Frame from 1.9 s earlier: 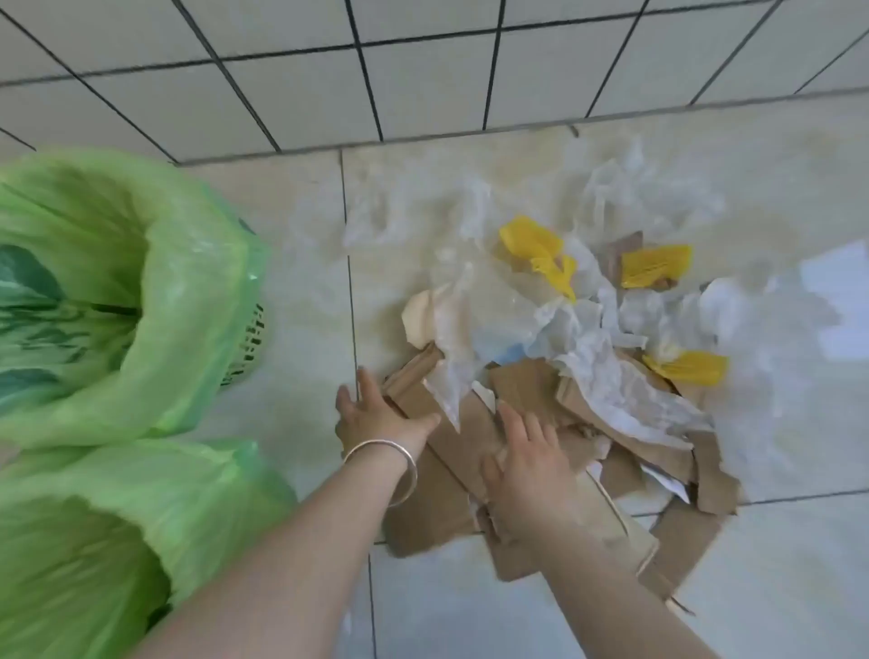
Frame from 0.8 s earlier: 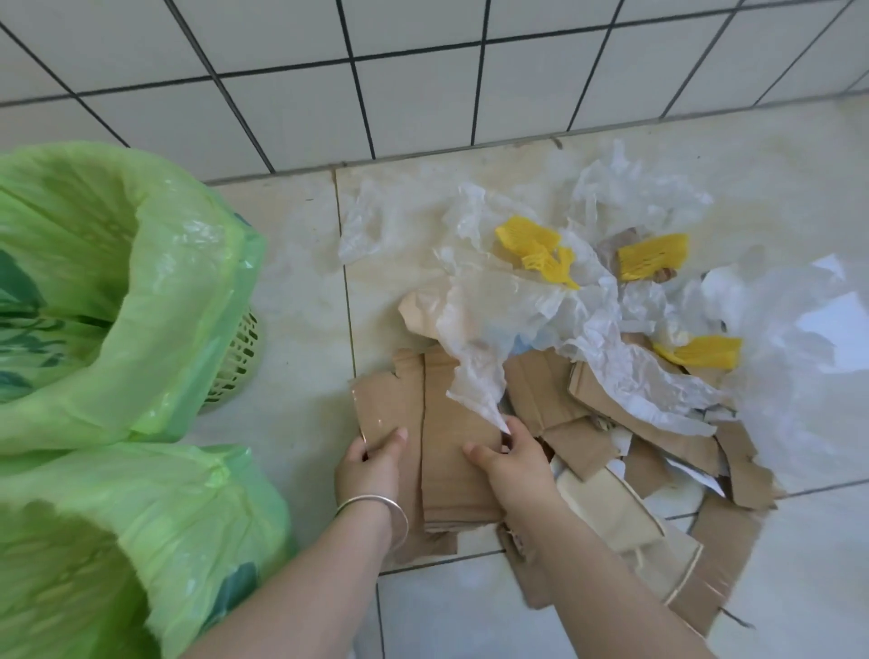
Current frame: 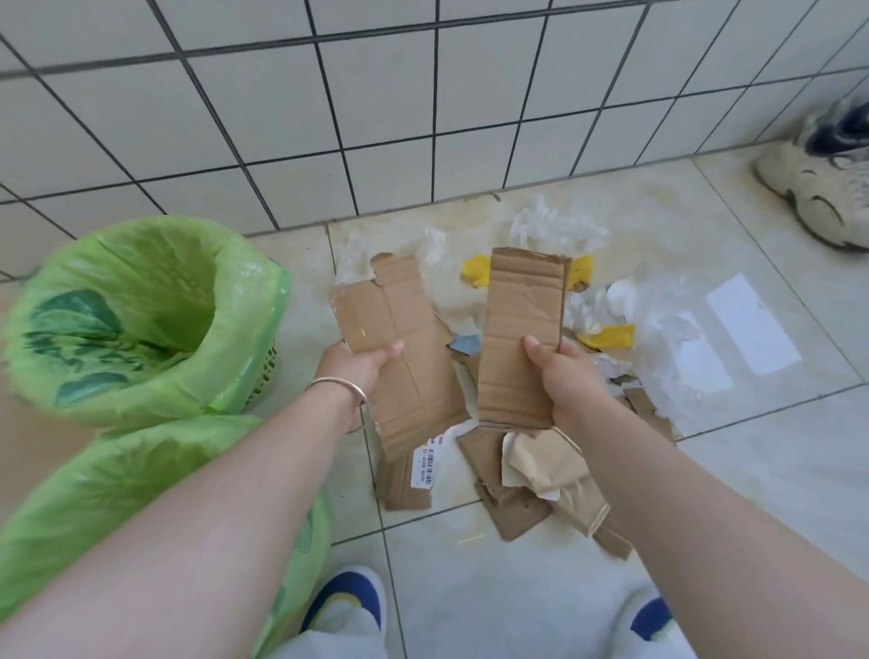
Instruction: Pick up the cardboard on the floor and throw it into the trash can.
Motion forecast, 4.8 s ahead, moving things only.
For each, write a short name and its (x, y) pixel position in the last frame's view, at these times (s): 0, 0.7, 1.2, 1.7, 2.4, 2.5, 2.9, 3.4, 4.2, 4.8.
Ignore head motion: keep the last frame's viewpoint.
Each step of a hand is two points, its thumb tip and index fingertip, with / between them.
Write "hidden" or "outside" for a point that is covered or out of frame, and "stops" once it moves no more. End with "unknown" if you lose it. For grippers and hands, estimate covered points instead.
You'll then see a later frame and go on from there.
wide notched cardboard piece: (401, 353) (425, 476) (417, 473) (390, 440) (410, 459) (428, 463) (425, 374) (36, 467) (9, 253) (122, 286)
folded rectangular cardboard piece: (521, 337) (531, 453) (528, 452) (483, 418) (466, 432) (486, 437) (622, 320) (280, 333) (138, 263) (169, 294)
left hand: (405, 342)/(391, 337) (425, 458)/(395, 467) (414, 457)/(405, 455) (386, 428)/(376, 430) (406, 444)/(400, 440) (424, 445)/(416, 440) (429, 340)/(418, 330) (111, 310)/(125, 293) (115, 285)/(95, 272) (196, 320)/(193, 340)
right hand: (523, 334)/(524, 339) (539, 446)/(556, 439) (539, 448)/(557, 440) (489, 411)/(487, 419) (469, 418)/(473, 416) (490, 423)/(494, 423) (635, 316)/(651, 287) (277, 319)/(304, 291) (149, 272)/(155, 237) (185, 311)/(182, 318)

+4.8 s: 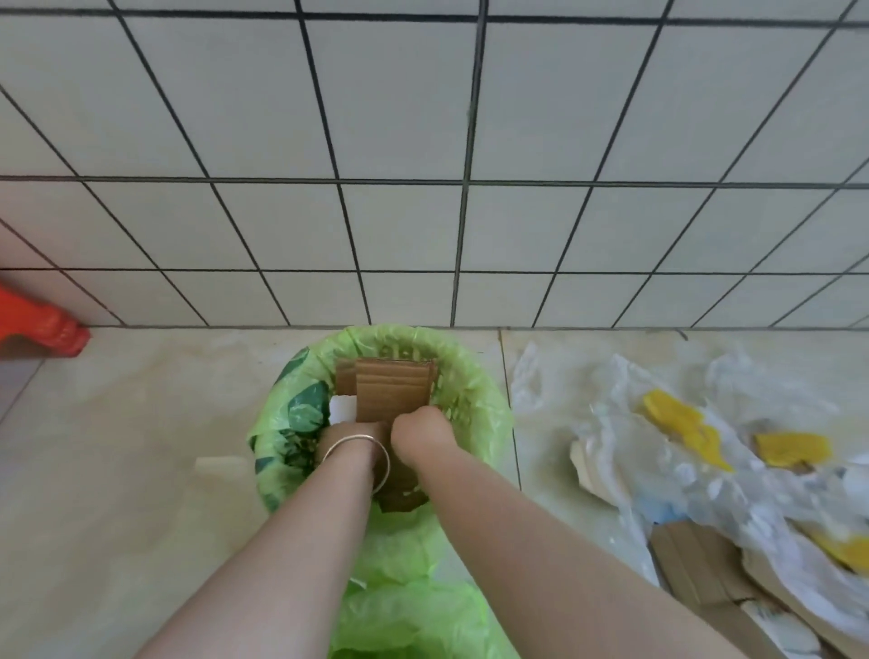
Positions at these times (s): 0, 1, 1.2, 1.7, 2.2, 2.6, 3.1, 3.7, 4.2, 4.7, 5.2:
small cardboard scrap with white paper: outside outside outside (772, 645) outside outside outside (688, 487) (312, 389) (369, 432) (374, 474)
beige rimmed paperboard pieces: outside outside outside outside outside outside outside (821, 571) (373, 410) (397, 469) (400, 454)
left hand: (397, 429)/(375, 439) (721, 656)/outside (721, 641)/(679, 641) (756, 633)/(755, 646) outside outside/(714, 651) outside (662, 490)/(663, 475) (331, 397)/(328, 372) (357, 458)/(344, 438) (544, 451)/(563, 413)
right hand: (411, 430)/(395, 430) outside outside (786, 651)/(762, 647) outside outside outside (762, 509)/(789, 531) (400, 381)/(407, 372) (417, 459)/(421, 448) (556, 420)/(559, 406)

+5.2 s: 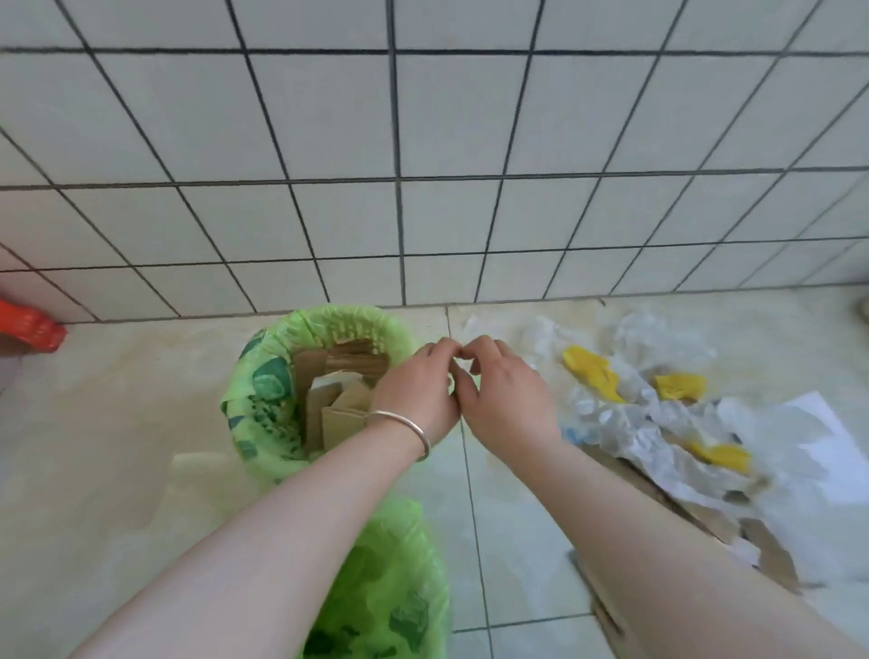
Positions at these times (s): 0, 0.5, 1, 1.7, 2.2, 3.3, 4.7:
large flat cardboard sheet: (671, 581) (671, 581) (671, 581) (617, 561) (615, 559) (616, 587) (614, 523)
long torn cardboard strips: (683, 512) (683, 512) (683, 512) (682, 514) (670, 502) (721, 531) (716, 489)
left hand: (452, 382)/(468, 354) (706, 496)/(720, 484) (709, 547)/(721, 537) (645, 531)/(620, 506) (646, 526)/(615, 492) (643, 569)/(623, 546) (633, 483)/(634, 469)
right hand: (456, 357)/(463, 349) (732, 483)/(724, 478) (723, 537)/(712, 534) (688, 535)/(719, 528) (678, 506)/(677, 510) (744, 546)/(732, 554) (729, 526)/(706, 521)

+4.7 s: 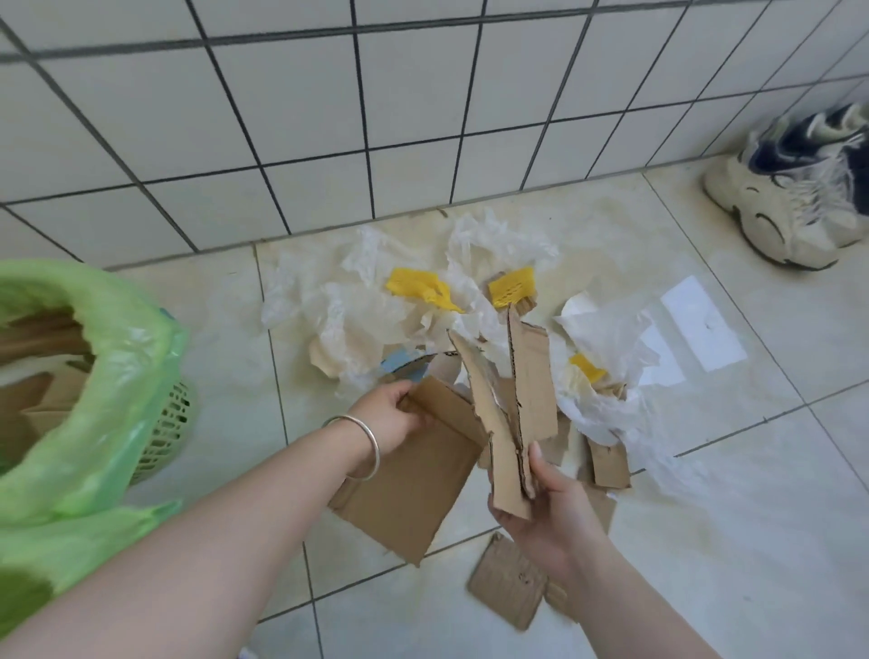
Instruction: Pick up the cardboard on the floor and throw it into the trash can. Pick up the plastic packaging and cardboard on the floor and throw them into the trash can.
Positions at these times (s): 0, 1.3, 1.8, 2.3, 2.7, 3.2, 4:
large flat cardboard sheet: (411, 469) outside outside outside outside outside hidden
long torn cardboard strips: (513, 408) outside outside (44, 346) (41, 378) stops
tan curved paper cup piece: (333, 356) (333, 356) (333, 356) (333, 356) (333, 356) (333, 356) (335, 332)
left hand: (432, 419)/(439, 402) outside unknown
right hand: (527, 445)/(501, 446) outside unknown

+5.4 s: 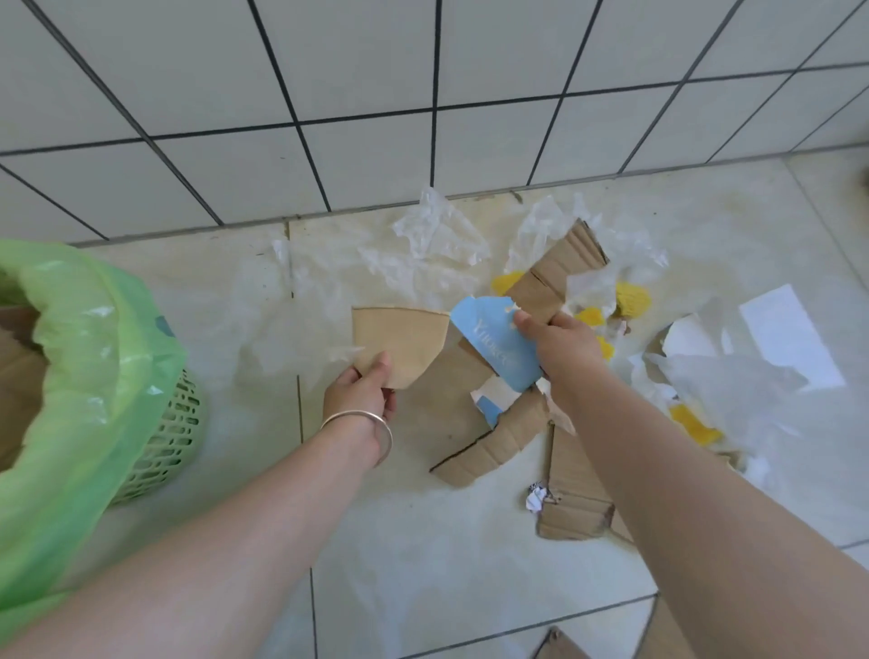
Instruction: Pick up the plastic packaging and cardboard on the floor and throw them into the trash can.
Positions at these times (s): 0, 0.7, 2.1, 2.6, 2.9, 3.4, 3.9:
tan curved paper cup piece: (398, 345) (485, 483) (277, 348) outside (43, 440) (79, 456) hidden
blue paper piece with cardboard strips: (502, 342) (590, 489) (264, 303) outside outside outside outside
left hand: (389, 355)/(388, 361) (460, 471)/(465, 477) (204, 318)/(198, 293) outside outside outside/(2, 395) outside/(13, 296)
right hand: (515, 311)/(518, 330) (604, 461)/(624, 491) (326, 319)/(332, 277) outside (9, 403)/(43, 377) (85, 415)/(114, 414) (1, 372)/(58, 365)

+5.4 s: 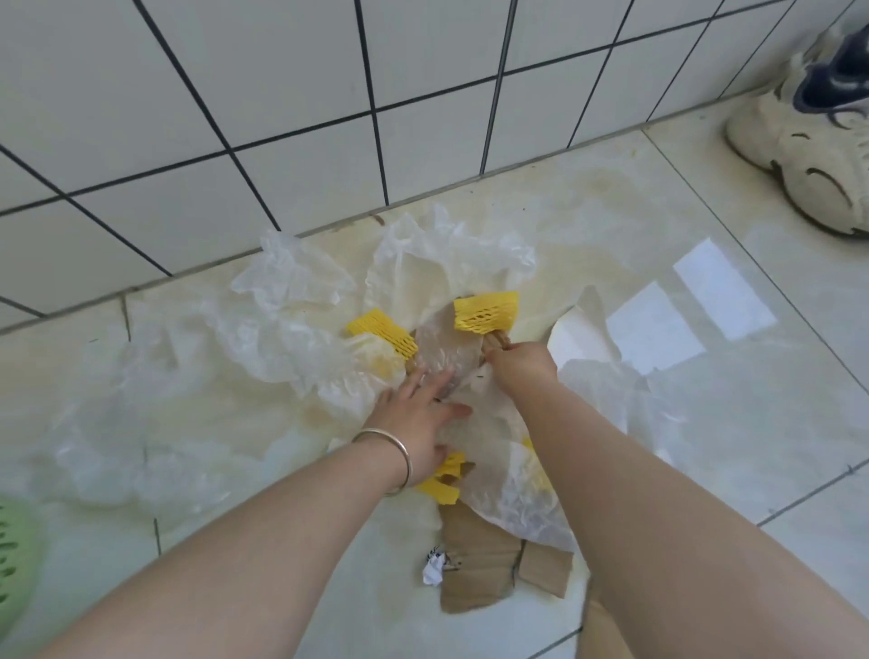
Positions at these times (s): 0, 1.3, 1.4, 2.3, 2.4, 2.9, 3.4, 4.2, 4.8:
ribbed square cardboard piece: (455, 342) (415, 357) (417, 365) (469, 388) (447, 403) (417, 462) (444, 434) (451, 400) (489, 392)
small blue and white paper scrap: hidden (293, 444) (286, 436) (327, 394) (334, 399) (345, 414) (326, 412) (392, 381) (443, 365)
left hand: (450, 443)/(471, 403) (287, 460)/(278, 447) (279, 451)/(290, 454) (328, 390)/(330, 359) (342, 398)/(343, 363) (353, 415)/(359, 370) (337, 399)/(342, 396) (439, 382)/(445, 378) (482, 368)/(472, 370)
right hand: (487, 346)/(494, 358) (459, 361)/(458, 373) (462, 365)/(461, 370) (515, 386)/(508, 374) (487, 399)/(476, 390) (467, 427)/(459, 424) (496, 409)/(492, 392) (560, 356)/(542, 368) (555, 365)/(615, 319)

